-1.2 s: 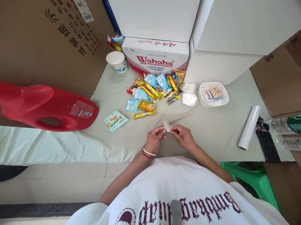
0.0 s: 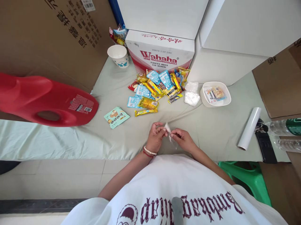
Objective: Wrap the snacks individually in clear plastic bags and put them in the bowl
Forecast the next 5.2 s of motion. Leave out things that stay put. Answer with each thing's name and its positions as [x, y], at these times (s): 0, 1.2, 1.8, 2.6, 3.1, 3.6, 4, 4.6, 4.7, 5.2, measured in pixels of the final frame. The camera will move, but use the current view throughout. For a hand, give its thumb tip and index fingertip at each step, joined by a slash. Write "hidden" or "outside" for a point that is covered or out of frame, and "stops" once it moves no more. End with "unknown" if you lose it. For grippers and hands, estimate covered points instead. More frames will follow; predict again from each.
clear plastic bag: [168, 130] [162, 128] [167, 132] [168, 133] [166, 127] [166, 130] [166, 129] [170, 134] stops
left hand: [167, 129]/[162, 125] [149, 127]/[147, 124] [160, 131]/[160, 125] [164, 123]/[161, 125] [168, 127]/[165, 129] [167, 127]/[165, 128] [168, 128]/[166, 129] [169, 129]/[168, 130] [169, 129]/[168, 131] [167, 128]/[165, 131]
right hand: [171, 134]/[171, 137] [186, 137]/[185, 140] [171, 130]/[171, 131] [171, 131]/[165, 129] [172, 132]/[166, 132] [172, 132]/[166, 130] [172, 133]/[166, 130] [169, 130]/[168, 129] [169, 129]/[169, 129] [168, 130]/[170, 132]

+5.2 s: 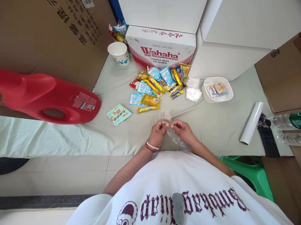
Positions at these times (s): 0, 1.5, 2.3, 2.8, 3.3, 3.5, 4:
clear plastic bag: [172, 131] [177, 131] [173, 124] [178, 128] [178, 129] [179, 128] [175, 120]
left hand: [169, 124]/[167, 126] [170, 123]/[166, 120] [165, 116]/[163, 119] [178, 123]/[177, 125] [178, 123]/[175, 125] [175, 120]/[171, 123] [155, 117]/[150, 119]
right hand: [171, 126]/[172, 127] [188, 120]/[189, 123] [186, 121]/[183, 123] [182, 123]/[180, 123] [186, 121]/[184, 122] [187, 121]/[185, 122] [196, 117]/[199, 119]

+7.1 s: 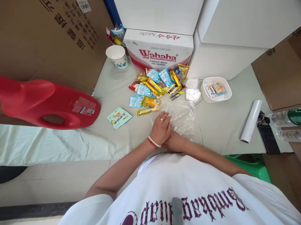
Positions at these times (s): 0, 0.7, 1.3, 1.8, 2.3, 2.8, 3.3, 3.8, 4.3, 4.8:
clear plastic bag: [180, 122] [175, 129] [175, 129] [175, 129] [175, 129] [175, 129] [175, 129] [171, 126] [169, 121] [173, 121]
blue snack packets: [166, 77] [166, 77] [162, 73] [163, 76] [167, 95] [169, 126] [174, 126] stops
left hand: [168, 124]/[171, 119] [164, 129]/[165, 119] [165, 129]/[164, 119] [164, 129]/[164, 119] [164, 128]/[161, 116] [164, 130]/[166, 120] [153, 138]/[161, 130] [154, 135]/[155, 137] [148, 130]/[152, 126] [171, 122]/[172, 118]

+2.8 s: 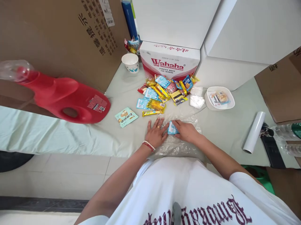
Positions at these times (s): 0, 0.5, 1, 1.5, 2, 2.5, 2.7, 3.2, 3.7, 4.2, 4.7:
clear plastic bag: [178, 136] [178, 136] [174, 129] [173, 124] [177, 124] [178, 123] [176, 124] [176, 128] [181, 128] [181, 129] [175, 127]
left hand: [167, 133]/[169, 123] [155, 139]/[164, 132] [157, 136]/[158, 139] [152, 131]/[156, 127] [174, 125]/[175, 121] [173, 125]/[174, 119] [173, 126]/[177, 124] [164, 123]/[161, 120] [170, 127]/[170, 128] [181, 134]/[184, 130] [173, 133]/[179, 127]
right hand: [176, 135]/[172, 121] [185, 149]/[181, 139] [189, 133]/[187, 135] [179, 111]/[178, 108] [176, 115]/[175, 107] [189, 112]/[188, 107] [175, 114]/[174, 107] [181, 133]/[174, 131] [180, 135]/[172, 134] [193, 130]/[192, 128] [178, 123]/[174, 123]

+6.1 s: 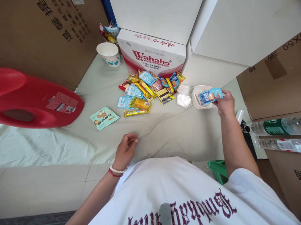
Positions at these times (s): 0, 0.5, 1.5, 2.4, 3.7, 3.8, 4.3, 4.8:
clear plastic bag: [210, 96] [203, 102] stops
blue snack packets: [210, 96] [204, 102] stops
clear plastic bag: hidden hidden [165, 121] [151, 136] [156, 137] [155, 138] [161, 133] [165, 131]
folded clear plastic bags: hidden hidden hidden [178, 97] [172, 98] stops
left hand: [138, 139]/[136, 136] [130, 142]/[128, 139] [161, 135]/[157, 129] [150, 132]/[149, 134] [154, 136]/[152, 136] [155, 137]/[152, 137] [152, 130]/[157, 138] [149, 132]/[146, 135]
right hand: [214, 97]/[216, 91] [207, 97]/[208, 100] [166, 119]/[171, 121] [177, 101]/[179, 104] [159, 133]/[158, 129] [156, 133]/[155, 133] [165, 135]/[163, 134] [178, 137]/[176, 137]

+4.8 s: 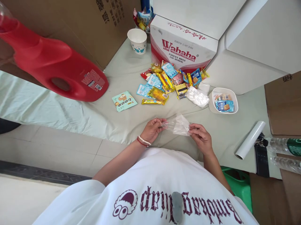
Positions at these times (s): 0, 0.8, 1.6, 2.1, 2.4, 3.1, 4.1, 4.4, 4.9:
clear plastic bag: [179, 125] [171, 127] [171, 130] [171, 130] [173, 128] [176, 123] [174, 127] [178, 127] [180, 127]
left hand: [164, 123]/[160, 125] [169, 125]/[166, 122] [164, 119]/[168, 128] [161, 119]/[162, 127] unknown
right hand: [191, 133]/[188, 132] [175, 123]/[174, 123] [180, 135]/[179, 125] [180, 130]/[181, 130] [184, 124]/[182, 121] [199, 105]/[198, 106] [195, 124]/[194, 127] [187, 125]/[191, 115] [198, 114]/[199, 112]

